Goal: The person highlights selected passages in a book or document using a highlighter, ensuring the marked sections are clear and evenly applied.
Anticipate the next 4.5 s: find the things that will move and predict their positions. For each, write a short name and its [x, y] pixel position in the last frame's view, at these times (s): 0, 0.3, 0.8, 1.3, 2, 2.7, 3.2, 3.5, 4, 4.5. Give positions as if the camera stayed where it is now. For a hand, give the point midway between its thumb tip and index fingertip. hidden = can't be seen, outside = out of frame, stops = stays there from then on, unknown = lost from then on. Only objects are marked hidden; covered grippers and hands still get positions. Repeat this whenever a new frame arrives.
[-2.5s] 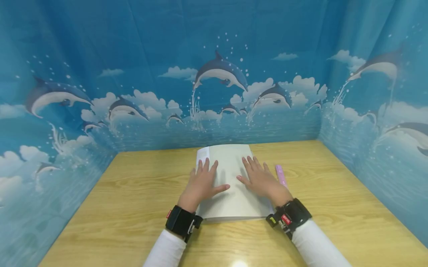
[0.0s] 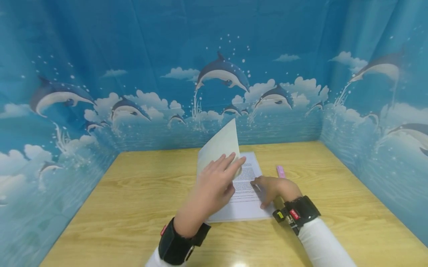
beige document folder: [215, 151] [203, 169] [181, 180] [186, 188] stops
pink highlighter: [281, 174] [281, 174] [281, 174] [281, 174] [281, 174] [281, 174] [281, 174] [285, 181] [261, 183] [243, 206]
pink highlighter cap: [280, 169] [280, 169] [280, 169] [280, 169] [280, 169] [280, 169] [280, 169] [281, 172] [254, 177] [238, 205]
left hand: [236, 170] [206, 163] [143, 184] [152, 211] [153, 213] [157, 209] [158, 207] [172, 203] [214, 205] [239, 207]
right hand: [255, 195] [255, 195] [255, 195] [256, 196] [255, 196] [252, 197] [260, 182] [282, 181] [262, 187] [241, 207]

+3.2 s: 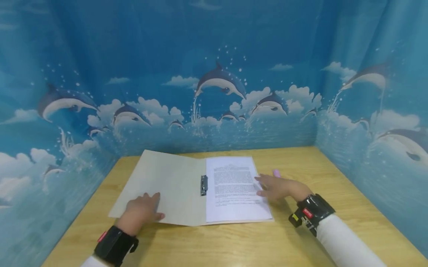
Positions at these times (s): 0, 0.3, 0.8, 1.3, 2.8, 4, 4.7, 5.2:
pink highlighter: [277, 175] [280, 183] [257, 185] [240, 206] [320, 182] [293, 182] [251, 161] [234, 154]
pink highlighter cap: [276, 172] [277, 175] [250, 180] [235, 205] hidden hidden [288, 184] [288, 184]
left hand: [158, 209] [172, 204] [213, 206] [236, 207] [297, 184] [207, 183] [210, 191] [209, 192]
right hand: [257, 185] [277, 184] [258, 189] [238, 208] [322, 189] [292, 186] [250, 162] [232, 154]

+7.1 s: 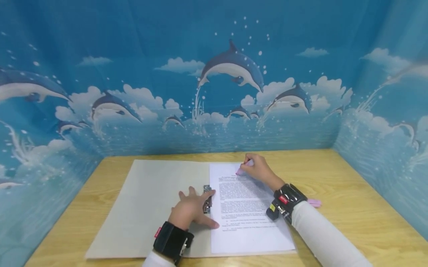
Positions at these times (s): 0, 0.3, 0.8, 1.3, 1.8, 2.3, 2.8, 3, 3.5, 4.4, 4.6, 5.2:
pink highlighter: [245, 167] [246, 167] [249, 166] [246, 162] [239, 166] [238, 167] [239, 169] [239, 168] [241, 169] [249, 168] [251, 168] [254, 168]

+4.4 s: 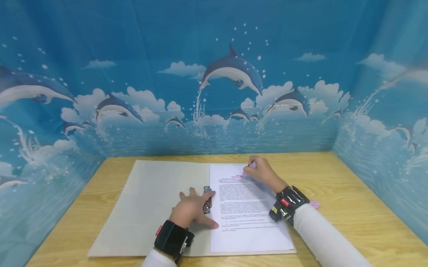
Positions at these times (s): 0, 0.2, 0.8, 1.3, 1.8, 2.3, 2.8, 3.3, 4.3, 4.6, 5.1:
pink highlighter: [249, 169] [250, 169] [253, 169] [241, 163] [227, 172] [225, 174] [226, 175] [230, 175] [238, 175] [241, 174] [246, 174]
right hand: [247, 169] [249, 169] [250, 169] [237, 163] [223, 174] [222, 175] [222, 177] [227, 177] [235, 176] [237, 176] [242, 176]

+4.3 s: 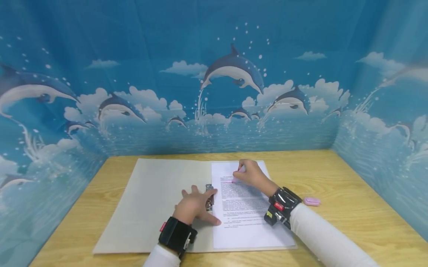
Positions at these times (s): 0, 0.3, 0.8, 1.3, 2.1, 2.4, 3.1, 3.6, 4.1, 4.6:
pink highlighter: [239, 173] [242, 172] [247, 172] [252, 172] [261, 172] [264, 172] [271, 172] [270, 170] [240, 171] [228, 172]
right hand: [236, 174] [239, 174] [243, 174] [249, 174] [256, 174] [260, 174] [267, 173] [266, 171] [236, 170] [224, 173]

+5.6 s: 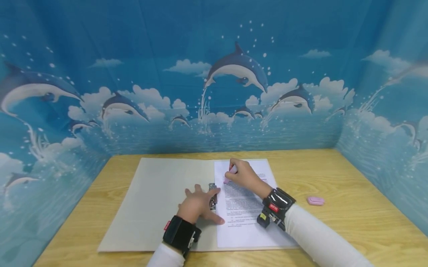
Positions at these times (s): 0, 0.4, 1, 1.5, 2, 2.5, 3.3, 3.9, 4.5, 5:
pink highlighter: [231, 173] [232, 173] [236, 172] [240, 172] [244, 173] [249, 173] [259, 173] [264, 172] [272, 173] [276, 172]
right hand: [228, 173] [229, 174] [232, 173] [236, 173] [241, 173] [246, 172] [255, 173] [260, 173] [268, 173] [272, 173]

